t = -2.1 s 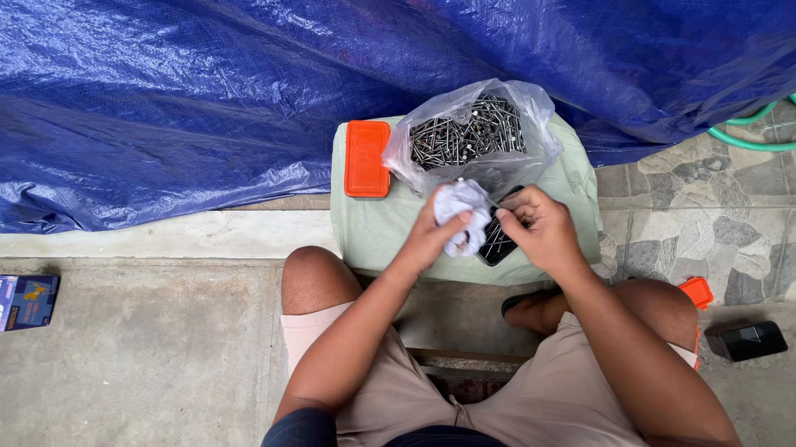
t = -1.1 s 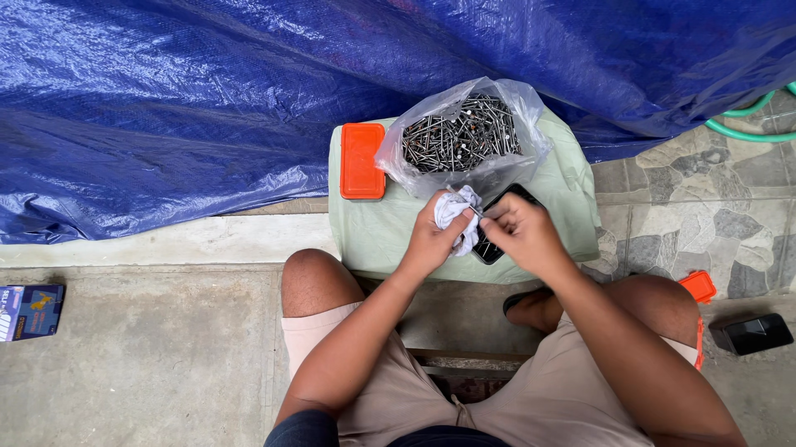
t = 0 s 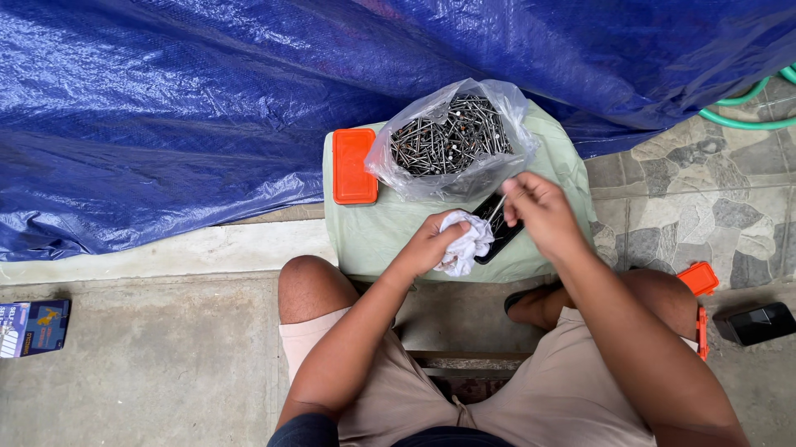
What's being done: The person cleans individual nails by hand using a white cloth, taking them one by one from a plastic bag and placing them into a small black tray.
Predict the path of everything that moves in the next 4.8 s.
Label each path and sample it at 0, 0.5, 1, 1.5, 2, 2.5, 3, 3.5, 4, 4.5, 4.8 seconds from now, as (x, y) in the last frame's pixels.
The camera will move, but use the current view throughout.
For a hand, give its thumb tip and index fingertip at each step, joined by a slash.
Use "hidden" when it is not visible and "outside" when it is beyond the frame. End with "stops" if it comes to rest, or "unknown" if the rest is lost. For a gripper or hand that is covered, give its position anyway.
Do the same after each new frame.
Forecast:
white cloth: (465, 241) (460, 228) (462, 234) (460, 231) (463, 232) (462, 234) (461, 234) (441, 217) (452, 233) stops
metal nail: (498, 207) (485, 216) (481, 222) (480, 218) (480, 218) (478, 219) (476, 219) (504, 214) hidden hidden hidden
left hand: (469, 227)/(467, 235) (460, 216)/(468, 207) (453, 215)/(465, 207) (456, 214)/(466, 207) (461, 221)/(470, 211) (462, 221)/(470, 210) (464, 223)/(473, 211) (435, 207)/(443, 192) (456, 225)/(462, 212) stops
right hand: (509, 181)/(505, 192) (494, 215)/(491, 210) (491, 214)/(497, 241) (493, 214)/(493, 224) (491, 219)/(494, 216) (489, 219)/(489, 225) (487, 221)/(487, 217) (502, 217)/(500, 213) (473, 178)/(472, 172) (439, 149)/(441, 141) (436, 165)/(442, 158)

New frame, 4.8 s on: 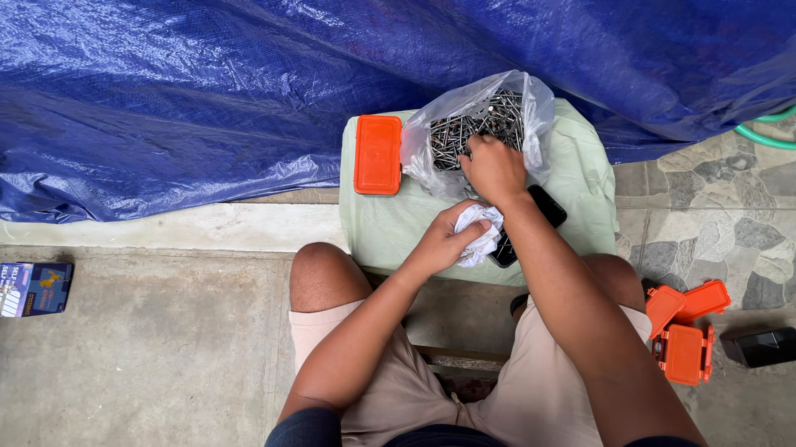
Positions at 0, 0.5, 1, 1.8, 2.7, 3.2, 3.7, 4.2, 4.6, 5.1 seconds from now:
white cloth: (479, 233) (475, 231) (479, 219) (488, 223) (483, 222) (490, 227) (486, 225) (498, 227) (490, 230) (493, 230)
metal nail: hidden (486, 132) (493, 217) (502, 211) (500, 217) (497, 211) (497, 210) (499, 205) (490, 211) (491, 212)
left hand: (488, 228)/(494, 215) (481, 220)/(487, 211) (476, 208)/(480, 199) (489, 218)/(488, 195) (488, 205)/(487, 196) (494, 216)/(494, 203) (490, 215)/(489, 199) (484, 222)/(496, 199) (494, 220)/(496, 204) (497, 220)/(500, 206)
right hand: (464, 160)/(471, 153) (479, 138)/(483, 132) (500, 220)/(495, 215) (507, 218)/(511, 212) (506, 227)/(511, 225) (511, 224)/(513, 225) (520, 223)/(518, 223) (515, 222)/(517, 220) (510, 232)/(514, 232) (512, 235)/(514, 233)

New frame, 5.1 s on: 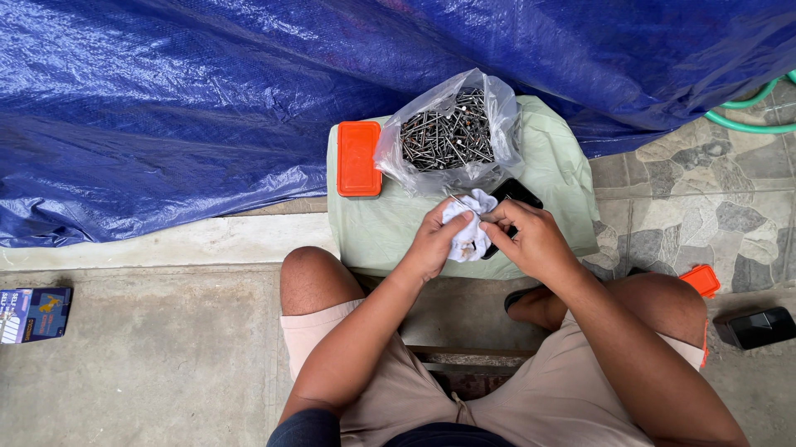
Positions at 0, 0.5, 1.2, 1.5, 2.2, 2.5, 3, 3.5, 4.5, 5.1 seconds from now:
white cloth: (469, 223) (471, 226) (471, 223) (473, 222) (445, 209) (436, 212) (462, 240) (457, 235) (441, 210) (452, 221)
metal nail: (464, 205) (478, 214) (500, 210) (506, 195) (505, 201) hidden hidden hidden hidden hidden
metal nail: hidden hidden hidden hidden hidden hidden hidden hidden (464, 174) (453, 200)
left hand: (472, 213)/(474, 200) (475, 219)/(476, 200) (461, 214)/(465, 195) (478, 226)/(475, 201) (446, 213)/(441, 181) (429, 213)/(427, 179) (458, 247)/(473, 217) (455, 244)/(471, 216) (446, 212)/(445, 182) (467, 212)/(463, 211)
right hand: (485, 225)/(486, 224) (489, 222)/(488, 205) (494, 216)/(491, 208) (491, 211)/(494, 213) (503, 207)/(506, 200) (488, 213)/(483, 209) (466, 179)/(454, 162) (446, 164)/(449, 160) (474, 178)/(474, 167) (469, 222)/(474, 223)

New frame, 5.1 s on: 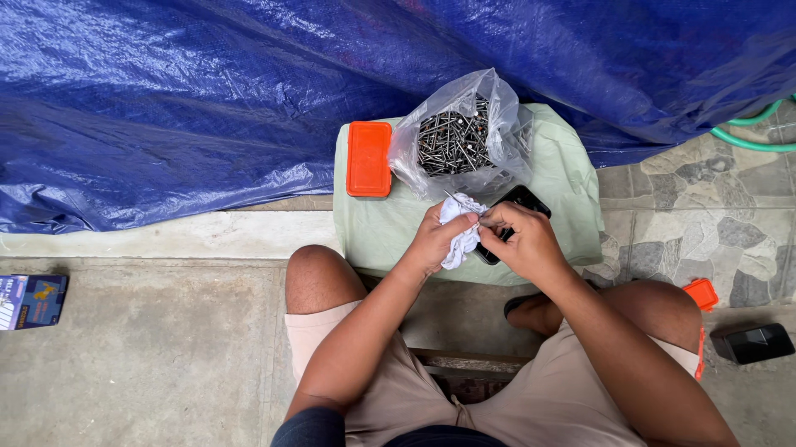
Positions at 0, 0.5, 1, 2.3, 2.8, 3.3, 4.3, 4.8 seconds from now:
metal nail: (464, 205) (478, 220) (506, 220) (504, 216) (500, 217) (497, 223) (521, 207) (526, 197)
left hand: (476, 217)/(472, 216) (469, 210)/(464, 213) (472, 216)/(470, 204) (478, 234)/(476, 221) (464, 220)/(476, 212) (461, 215)/(469, 206) (459, 214)/(457, 194) (458, 219)/(459, 202)
right hand: (479, 228)/(484, 228) (491, 235)/(491, 229) (501, 233)/(503, 225) (510, 221)/(510, 212) (509, 219)/(522, 229) (510, 227)/(510, 224) (537, 204)/(533, 199) (534, 199)/(529, 192)

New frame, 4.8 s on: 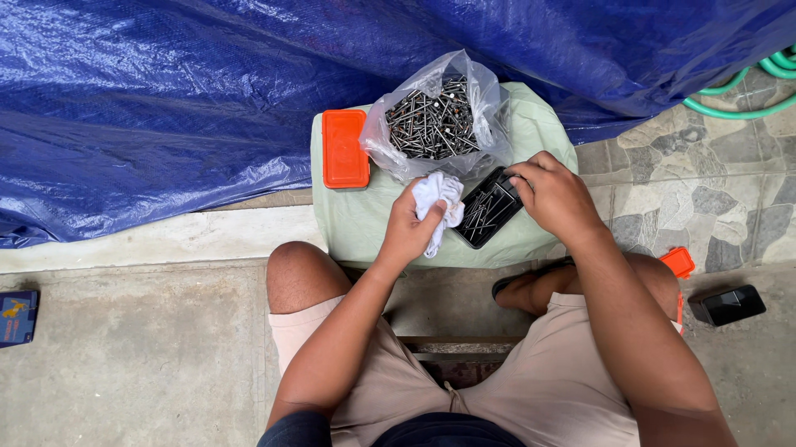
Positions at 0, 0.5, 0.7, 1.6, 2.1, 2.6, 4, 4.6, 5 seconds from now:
white cloth: (439, 205) (452, 223) (452, 217) (437, 202) (441, 209) (442, 210) (424, 196) (429, 200) (438, 208)
metal nail: hidden hidden hidden (468, 186) (458, 198) (449, 195) (460, 198) (447, 198) (444, 194)
left hand: (440, 205)/(441, 188) (456, 229)/(455, 211) (457, 224)/(455, 207) (435, 196)/(435, 172) (433, 184)/(440, 174) (444, 193)/(449, 190) (411, 179)/(403, 159) (423, 182)/(427, 169) (444, 194)/(444, 182)
right hand: (516, 180)/(510, 174) (456, 146)/(453, 131) (464, 160)/(461, 141) (475, 181)/(480, 174) (462, 204)/(464, 203) (458, 205)/(458, 207) (468, 194)/(460, 210) (455, 197)/(456, 209) (456, 200)/(459, 207)

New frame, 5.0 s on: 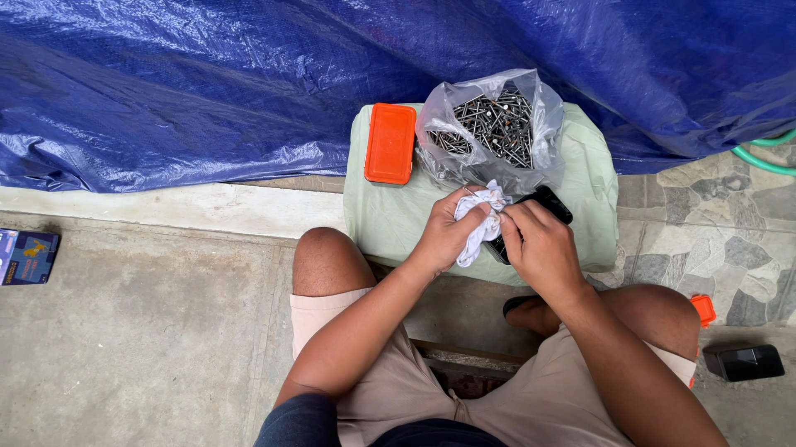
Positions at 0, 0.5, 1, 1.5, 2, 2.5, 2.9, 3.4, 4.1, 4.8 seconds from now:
white cloth: (480, 219) (482, 218) (473, 211) (478, 210) (488, 219) (491, 219) (494, 216) (496, 220) (494, 214) (489, 213)
metal nail: (490, 206) (482, 203) (492, 213) (496, 212) (500, 212) (485, 205) (516, 210) (548, 206) (521, 223) (524, 211)
left hand: (489, 206)/(490, 193) (489, 203)/(491, 195) (482, 200)/(479, 188) (484, 199)/(485, 192) (494, 211)/(495, 207) (499, 210)/(498, 208) (510, 227)/(505, 220) (504, 233)/(505, 224) (504, 232)/(517, 221) (500, 231)/(508, 223)
right hand: (502, 214)/(504, 221) (504, 214)/(505, 219) (506, 214)/(505, 224) (511, 215)/(508, 231) (516, 213)/(515, 227) (511, 217)/(512, 229) (527, 212)/(525, 205) (548, 199)/(546, 201) (524, 221)/(519, 220) (535, 213)/(525, 213)

